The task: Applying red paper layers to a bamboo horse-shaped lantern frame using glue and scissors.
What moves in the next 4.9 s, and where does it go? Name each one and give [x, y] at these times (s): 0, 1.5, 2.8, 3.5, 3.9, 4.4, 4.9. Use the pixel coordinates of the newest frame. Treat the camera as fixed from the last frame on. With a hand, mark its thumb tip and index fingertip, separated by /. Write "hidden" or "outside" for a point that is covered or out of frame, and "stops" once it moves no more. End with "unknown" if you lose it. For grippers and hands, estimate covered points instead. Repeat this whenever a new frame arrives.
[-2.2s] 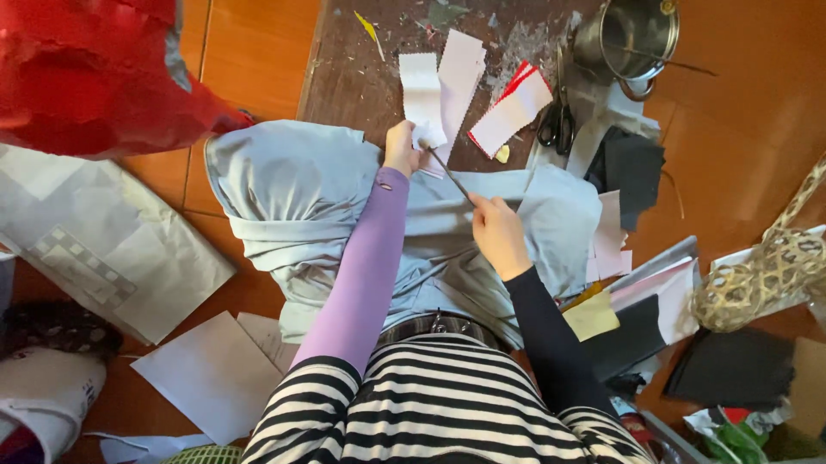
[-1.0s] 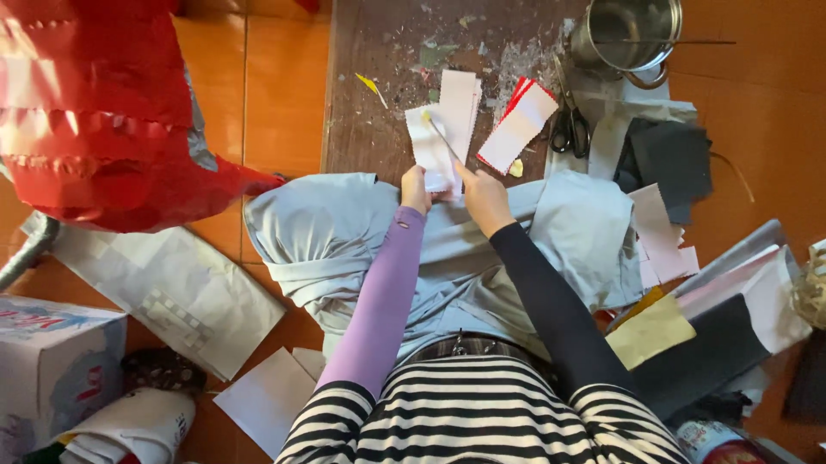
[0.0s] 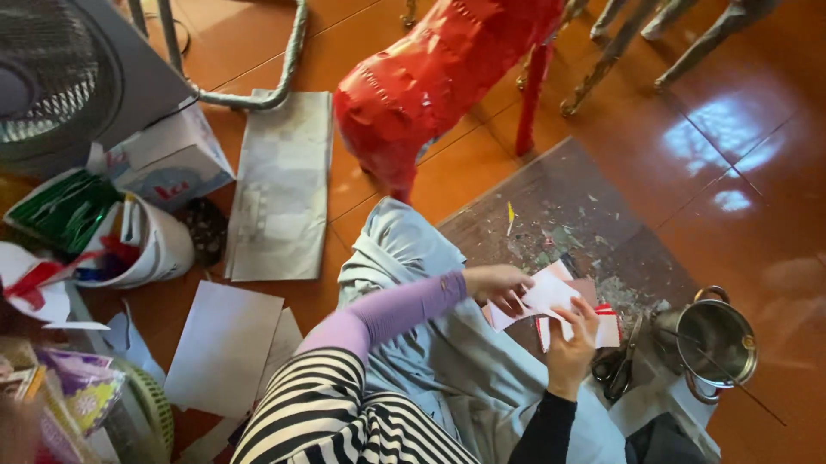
red paper strip with white back: [549, 295] [395, 162] [393, 53] [390, 57] stops
left hand: [527, 280]/[527, 286] [379, 172]/[385, 158] outside outside/[376, 1] outside/[379, 2] [376, 5]/[401, 4] [377, 9]/[403, 19]
right hand: [549, 317]/[553, 307] [396, 166]/[398, 164] [437, 63]/[444, 65] [428, 71]/[439, 74] [430, 69]/[442, 70] [424, 77]/[436, 37] [428, 86]/[432, 39]

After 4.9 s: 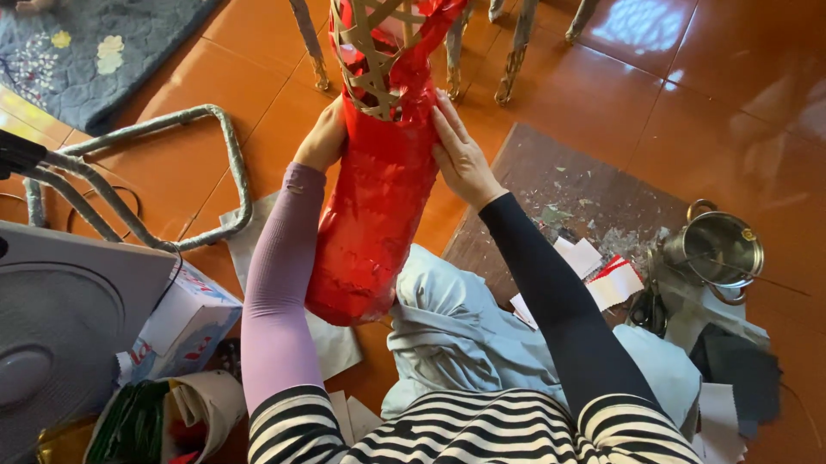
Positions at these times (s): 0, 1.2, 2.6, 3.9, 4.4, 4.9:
glue brush stick: hidden hidden [693, 241] [544, 274] [565, 302] [561, 295]
red paper strip with white back: [614, 286] [614, 286] [579, 285] [519, 260] [525, 256] [527, 257]
left hand: [351, 90]/[375, 87] [273, 92]/[286, 73] [561, 292]/[553, 285] [516, 277]/[521, 278] [514, 265]/[520, 265] [518, 266]/[524, 267]
right hand: [437, 144]/[431, 105] [480, 168]/[476, 149] [676, 268]/[683, 257] [561, 321]/[558, 301] [575, 346]/[571, 336] [576, 346]/[566, 320]

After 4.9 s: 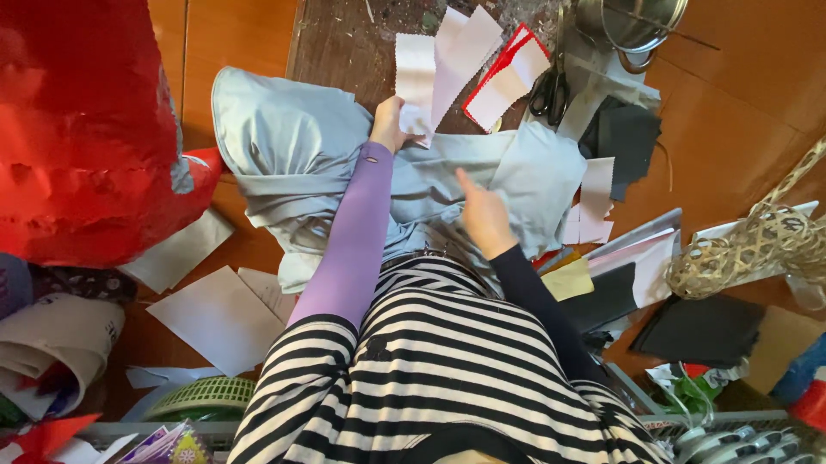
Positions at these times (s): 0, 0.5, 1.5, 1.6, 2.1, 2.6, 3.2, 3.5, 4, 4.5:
glue brush stick: [447, 152] [445, 120] [449, 73] [474, 66] [641, 21] hidden hidden hidden hidden hidden
red paper strip with white back: [414, 82] [417, 86] [410, 87] [411, 90] [455, 44] [378, 61] hidden hidden hidden outside
left hand: [404, 100]/[413, 99] [408, 104]/[419, 102] [401, 104]/[414, 103] [400, 104]/[414, 102] [429, 50]/[449, 39] [369, 86]/[360, 60] outside outside outside outside
right hand: [472, 200]/[461, 171] [471, 163]/[462, 141] [468, 121]/[463, 93] [494, 98]/[493, 74] [504, 89]/[504, 45] [394, 77]/[395, 72] outside outside outside outside

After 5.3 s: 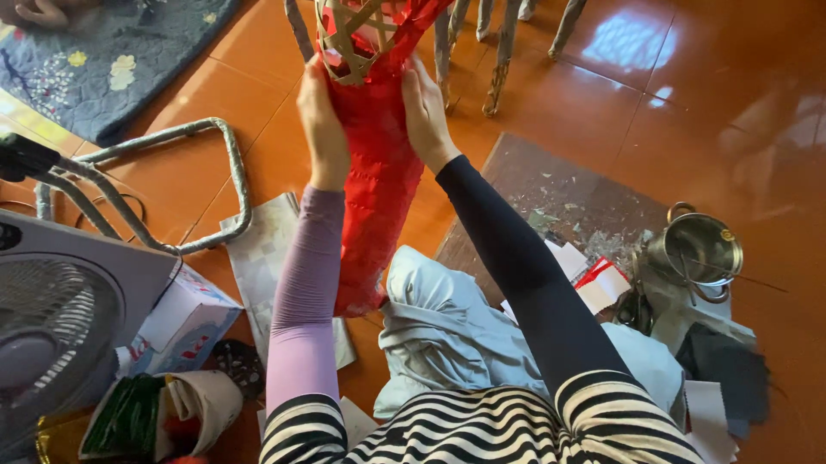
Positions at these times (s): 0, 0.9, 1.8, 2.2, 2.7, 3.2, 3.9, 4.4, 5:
glue brush stick: hidden hidden hidden hidden [691, 270] [667, 264] [533, 262] [517, 266] [530, 293]
red paper strip with white back: [603, 289] [603, 289] [603, 289] [603, 289] [612, 288] [613, 286] [519, 244] [500, 249] [507, 237]
left hand: [311, 69]/[332, 54] [297, 56]/[343, 51] [290, 142]/[331, 116] [521, 281]/[522, 275] [581, 300]/[580, 287] [590, 300]/[578, 294] [501, 256]/[489, 251] [494, 268]/[499, 269] [494, 253]/[502, 253]
right hand: [410, 75]/[410, 44] [406, 100]/[426, 49] [481, 228]/[484, 211] [576, 299]/[573, 308] [686, 286]/[702, 276] [681, 289]/[677, 281] [554, 289]/[549, 278] [534, 307]/[531, 287] [544, 327]/[541, 320]

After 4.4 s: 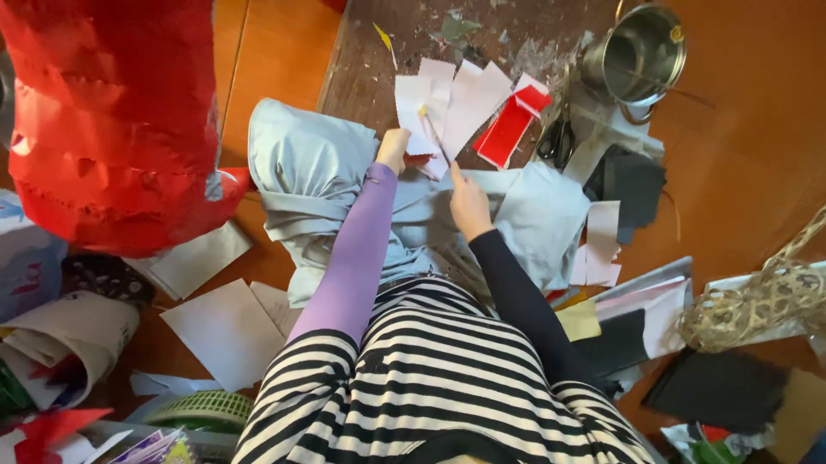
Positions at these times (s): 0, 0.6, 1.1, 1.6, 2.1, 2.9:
glue brush stick: [436, 138] [452, 178] [475, 140] [432, 92] [430, 90] hidden
red paper strip with white back: [414, 113] [420, 96] [425, 114] [422, 106] [428, 104] [472, 74]
left hand: [412, 132]/[419, 132] [411, 111]/[420, 110] [416, 117]/[426, 116] [416, 119]/[423, 120] [422, 121]/[431, 121] [460, 84]/[474, 87]
right hand: [460, 186]/[455, 162] [469, 216]/[466, 207] [494, 195]/[488, 168] [452, 132]/[448, 112] [457, 136]/[447, 112] [491, 121]/[492, 99]

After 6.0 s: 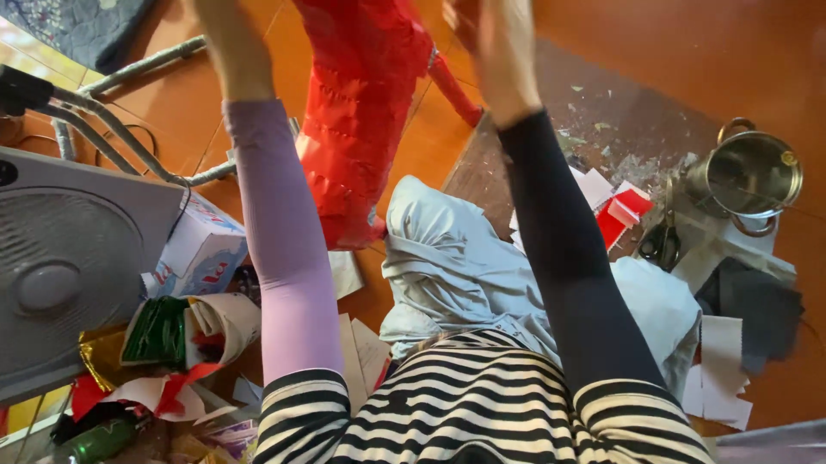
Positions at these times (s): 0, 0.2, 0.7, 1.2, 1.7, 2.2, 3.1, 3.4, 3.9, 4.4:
glue brush stick: hidden hidden hidden hidden [689, 171] [522, 196] [513, 254] [531, 243] [512, 191] [524, 194]
red paper strip with white back: hidden hidden [513, 184] [511, 187] [491, 183] [496, 189] [500, 196] [493, 195] stops
right hand: outside/[465, 6] [521, 159]/[512, 166] [531, 228]/[529, 209] [660, 161]/[687, 147] [688, 206]/[685, 195] [546, 226]/[539, 212] [525, 284]/[522, 277] [542, 284]/[539, 271] [519, 228]/[518, 214] [531, 235]/[534, 211]

